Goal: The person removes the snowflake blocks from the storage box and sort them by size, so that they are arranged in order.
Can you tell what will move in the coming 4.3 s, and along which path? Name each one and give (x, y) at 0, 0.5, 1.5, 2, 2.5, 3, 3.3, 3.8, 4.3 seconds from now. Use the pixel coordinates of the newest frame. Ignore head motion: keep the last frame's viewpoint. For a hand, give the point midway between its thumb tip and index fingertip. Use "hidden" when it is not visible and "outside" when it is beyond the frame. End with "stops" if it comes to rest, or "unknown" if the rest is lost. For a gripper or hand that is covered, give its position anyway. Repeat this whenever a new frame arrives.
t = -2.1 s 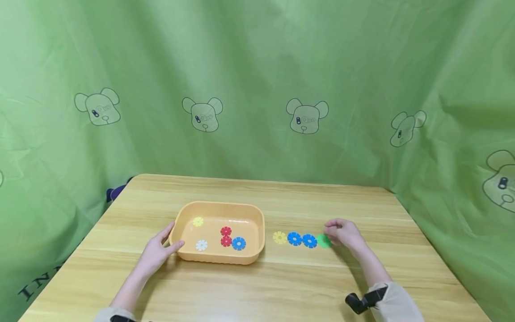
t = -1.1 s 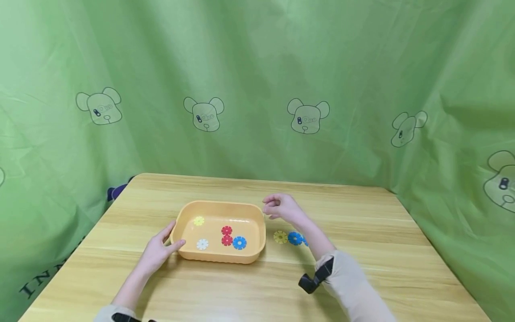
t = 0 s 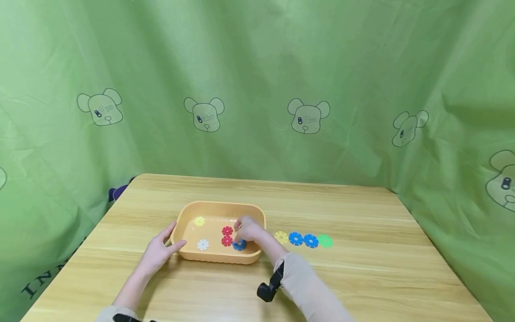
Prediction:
blue snowflake block: (239, 244) (235, 246) (231, 240) (234, 226) (261, 220) (298, 221) (314, 224) (332, 231) (341, 239)
right hand: (248, 235) (248, 243) (244, 235) (249, 222) (276, 216) (312, 217) (328, 221) (345, 227) (355, 235)

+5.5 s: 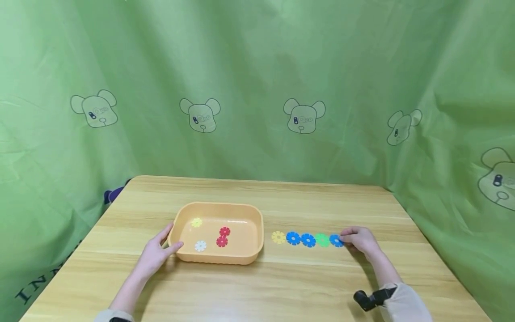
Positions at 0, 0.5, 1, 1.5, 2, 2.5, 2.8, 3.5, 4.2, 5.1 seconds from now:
red snowflake block: (224, 232) (224, 232) (224, 232) (224, 232) (224, 232) (224, 232) (224, 231) (226, 230) (233, 219) (282, 212)
right hand: (352, 235) (339, 221) (305, 204) (267, 203) (240, 210) (238, 223) (238, 228) (241, 230) (248, 215) (296, 209)

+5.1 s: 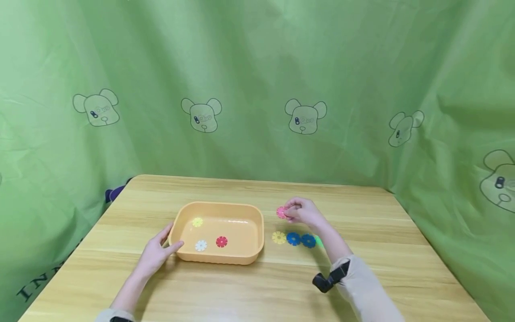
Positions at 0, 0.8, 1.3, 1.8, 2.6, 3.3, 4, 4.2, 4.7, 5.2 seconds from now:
red snowflake block: (282, 213) (336, 229) (350, 239) stops
right hand: (296, 210) (348, 227) (363, 236) (364, 239) (363, 236) (331, 213) (280, 204) (263, 207) (239, 218) (234, 230)

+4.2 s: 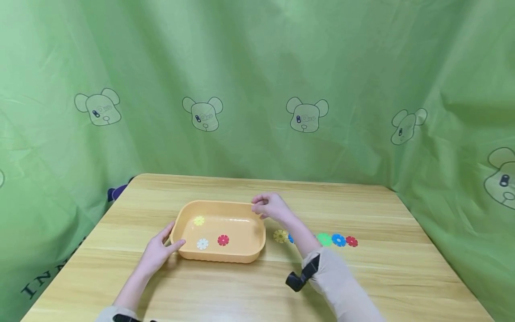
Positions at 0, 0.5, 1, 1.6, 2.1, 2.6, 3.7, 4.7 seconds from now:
red snowflake block: (223, 240) (223, 240) (223, 240) (222, 240) (223, 241) (224, 238) (252, 217) (326, 226)
right hand: (265, 206) (241, 217) (235, 228) (236, 239) (236, 240) (238, 238) (267, 214) (339, 223)

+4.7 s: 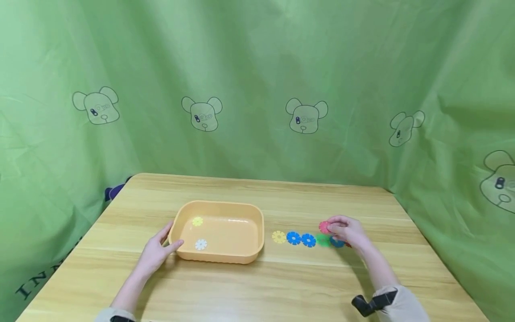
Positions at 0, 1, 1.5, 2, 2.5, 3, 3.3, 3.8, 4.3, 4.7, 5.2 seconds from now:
red snowflake block: (325, 227) (362, 242) stops
right hand: (337, 224) (376, 239) (376, 241) (375, 234) (340, 212) (293, 202) (260, 203) (224, 213) (214, 227) (214, 236) (214, 244)

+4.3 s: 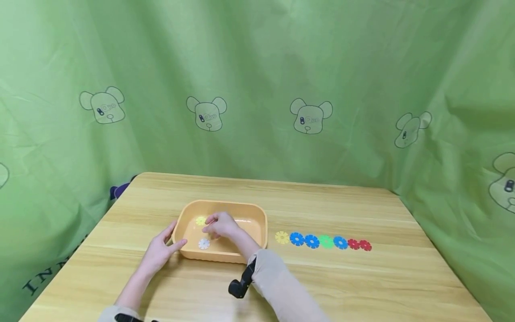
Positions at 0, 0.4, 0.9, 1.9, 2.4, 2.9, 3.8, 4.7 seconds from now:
white snowflake block: (204, 243) (203, 244) (203, 243) (224, 230) (249, 211) (296, 212) (363, 230) (379, 244)
right hand: (217, 227) (217, 235) (217, 243) (238, 228) (262, 209) (307, 210) (375, 227) (393, 243)

